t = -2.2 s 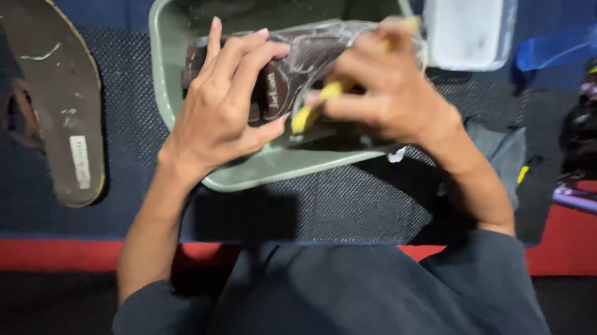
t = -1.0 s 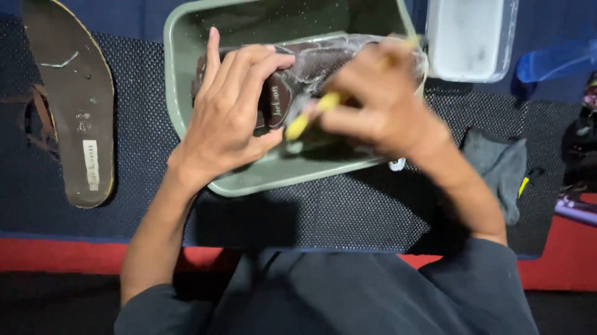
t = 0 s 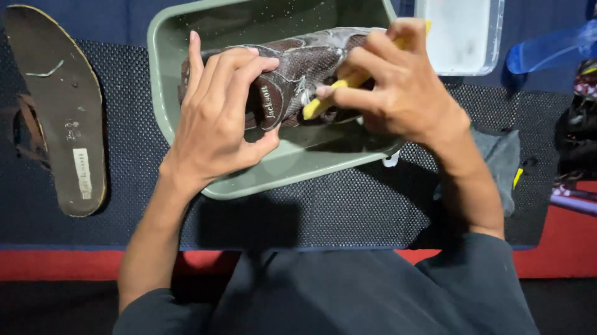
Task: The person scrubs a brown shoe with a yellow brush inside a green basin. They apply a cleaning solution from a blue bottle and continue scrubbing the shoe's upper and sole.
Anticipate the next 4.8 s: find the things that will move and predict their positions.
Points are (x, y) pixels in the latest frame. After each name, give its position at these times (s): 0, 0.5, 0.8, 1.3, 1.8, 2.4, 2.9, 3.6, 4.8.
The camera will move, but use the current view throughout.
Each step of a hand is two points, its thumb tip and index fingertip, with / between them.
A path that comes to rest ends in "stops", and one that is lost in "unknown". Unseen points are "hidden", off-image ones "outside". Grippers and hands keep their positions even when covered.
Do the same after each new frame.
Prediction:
yellow brush: (364, 74) (370, 57) (397, 34) (405, 35) (399, 38) (362, 54) (372, 16) (358, 3) (345, 24)
left hand: (276, 123)/(270, 62) (275, 123)/(269, 65) (274, 123)/(269, 67) (276, 123)/(270, 68) (275, 122)/(268, 65) (272, 124)/(273, 68) (270, 123)/(277, 74) (272, 117)/(284, 85) (271, 117)/(270, 95)
right hand: (338, 72)/(341, 72) (350, 59)/(355, 54) (364, 46)/(361, 52) (367, 50)/(358, 49) (355, 55)/(356, 61) (341, 55)/(354, 57) (338, 40)/(342, 50) (340, 52)/(348, 46) (361, 48)/(330, 48)

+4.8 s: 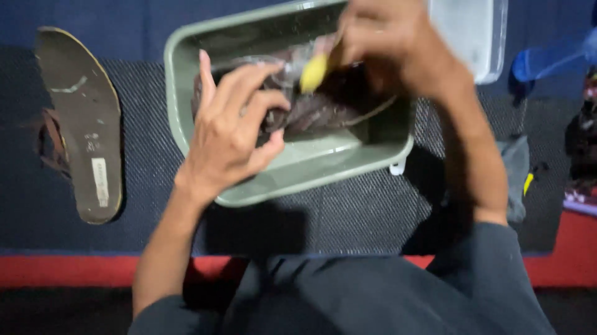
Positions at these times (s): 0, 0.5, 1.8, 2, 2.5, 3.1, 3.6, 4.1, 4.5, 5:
yellow brush: (350, 35) (354, 27) (384, 22) (419, 41) (502, 61) (520, 35) (324, 113) (326, 101) (333, 76) (336, 85)
brown shoe: (306, 87) (301, 78) (300, 74) (301, 74) (309, 78) (301, 76) (294, 81) stops
left hand: (279, 125)/(278, 103) (277, 123)/(279, 100) (279, 118)/(281, 92) (280, 116)/(282, 87) (284, 111)/(263, 52) (283, 125)/(261, 49) (288, 127)/(259, 51) (278, 122)/(262, 51) (276, 128)/(258, 51) (284, 128)/(256, 49)
right hand: (366, 58)/(336, 58) (345, 57)/(346, 66) (364, 53)/(368, 59) (414, 46)/(403, 43) (487, 62)/(487, 47) (506, 35)/(511, 27) (295, 116)/(298, 123) (298, 103)/(316, 95) (292, 100)/(309, 108) (296, 108)/(305, 112)

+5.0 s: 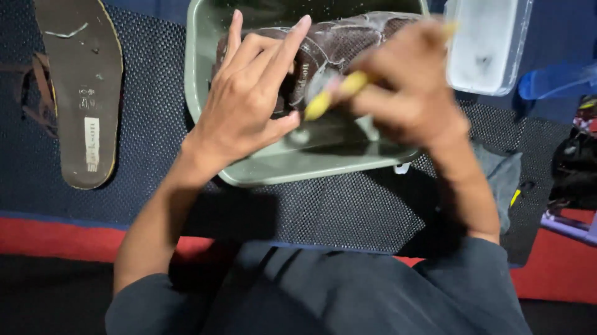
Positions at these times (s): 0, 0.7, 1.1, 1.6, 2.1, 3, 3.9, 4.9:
yellow brush: (378, 70) (395, 59) (380, 65) (408, 25) (407, 29) (393, 49) (371, 64) (409, 33)
left hand: (307, 110)/(300, 18) (297, 71)/(290, 12) (300, 69)/(289, 8) (303, 78)/(299, 22) (304, 85)/(300, 38) (304, 92)/(303, 41) (307, 89)/(303, 41) (303, 82)/(304, 43)
right hand: (332, 88)/(339, 94) (334, 83)/(358, 89) (337, 82)/(337, 86) (368, 45)/(376, 48) (354, 60)/(380, 57) (336, 67)/(328, 72) (348, 68)/(325, 69) (369, 49)/(365, 55)

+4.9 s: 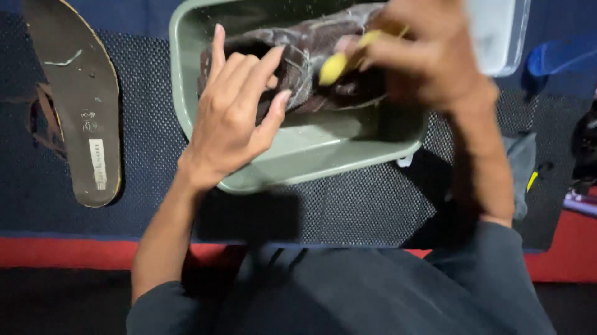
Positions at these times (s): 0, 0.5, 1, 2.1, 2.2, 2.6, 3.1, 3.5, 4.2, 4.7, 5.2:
yellow brush: (387, 35) (411, 22) (412, 34) (383, 15) (376, 35) (412, 10) outside (405, 25) (374, 41) (348, 53) (354, 66)
left hand: (286, 92)/(282, 54) (289, 95)/(285, 54) (287, 97)/(284, 57) (287, 97)/(291, 45) (286, 100)/(293, 48) (286, 106)/(297, 52) (286, 105)/(291, 57) (285, 104)/(291, 55) (285, 102)/(287, 48) (283, 105)/(284, 46) (291, 99)/(284, 39)
right hand: (348, 54)/(345, 61) (371, 39)/(386, 53) (367, 56)/(364, 56) (367, 26)/(342, 16) (355, 32)/(334, 22) (388, 13)/(358, 10) (397, 17)/(393, 7) (381, 18)/(374, 17) (357, 39)/(359, 44) (311, 57)/(299, 61) (520, 15)/(540, 25)

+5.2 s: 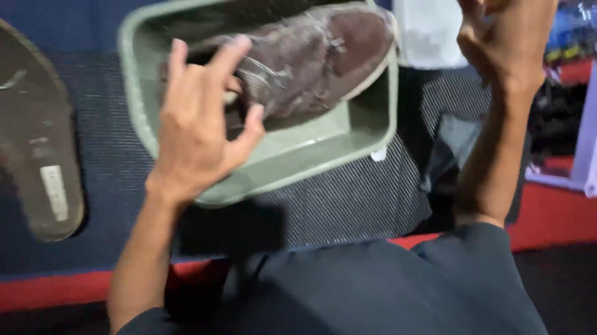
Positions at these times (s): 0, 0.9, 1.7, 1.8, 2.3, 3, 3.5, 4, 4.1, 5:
yellow brush: (315, 69) (326, 88) (334, 51) (325, 80) (317, 85) (351, 55) (363, 52) (351, 46) (367, 13) outside
brown shoe: (282, 73) (282, 73) (279, 68) (278, 72) (279, 75) (282, 74) (284, 74) (285, 68) (287, 66) (284, 60)
left hand: (258, 107)/(241, 48) (262, 117)/(239, 47) (265, 129)/(238, 43) (257, 138)/(244, 47) (254, 104)/(234, 41) (254, 107)/(238, 44) (256, 108)/(242, 46) stops
right hand: (468, 3)/(487, 12) (300, 90)/(288, 94) (307, 73)/(290, 80) (277, 105)/(320, 117) (281, 101)/(290, 112) (311, 75)/(302, 81) (345, 60)/(317, 67) (320, 47)/(329, 50) (322, 41)/(333, 44) (328, 11)/(324, 21)

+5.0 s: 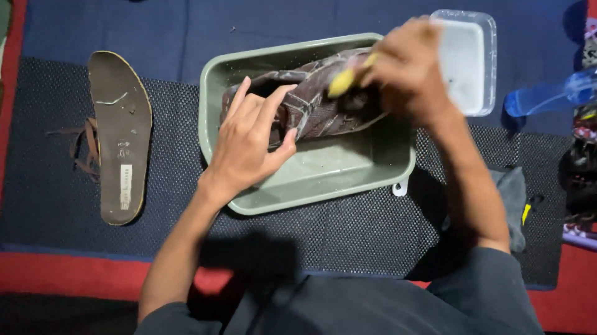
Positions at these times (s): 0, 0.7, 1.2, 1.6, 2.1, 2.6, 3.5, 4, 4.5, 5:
yellow brush: (381, 56) (359, 77) (378, 61) (358, 81) (357, 75) (343, 78) (375, 70) (373, 79) (393, 64) (403, 65)
left hand: (292, 131)/(290, 87) (290, 133)/(289, 87) (291, 133)/(290, 87) (291, 133)/(290, 87) (289, 133)/(290, 86) (289, 141)/(286, 87) (290, 135)/(290, 95) (291, 137)/(291, 99) (292, 140)/(295, 108) (290, 141)/(296, 115)
right hand: (356, 64)/(352, 71) (336, 82)/(328, 88) (353, 67)/(349, 77) (340, 78)/(348, 93) (327, 92)/(325, 95) (303, 103)/(298, 108) (367, 80)/(351, 77) (364, 78)/(346, 71) (387, 73)/(365, 77) (393, 80)/(366, 72)

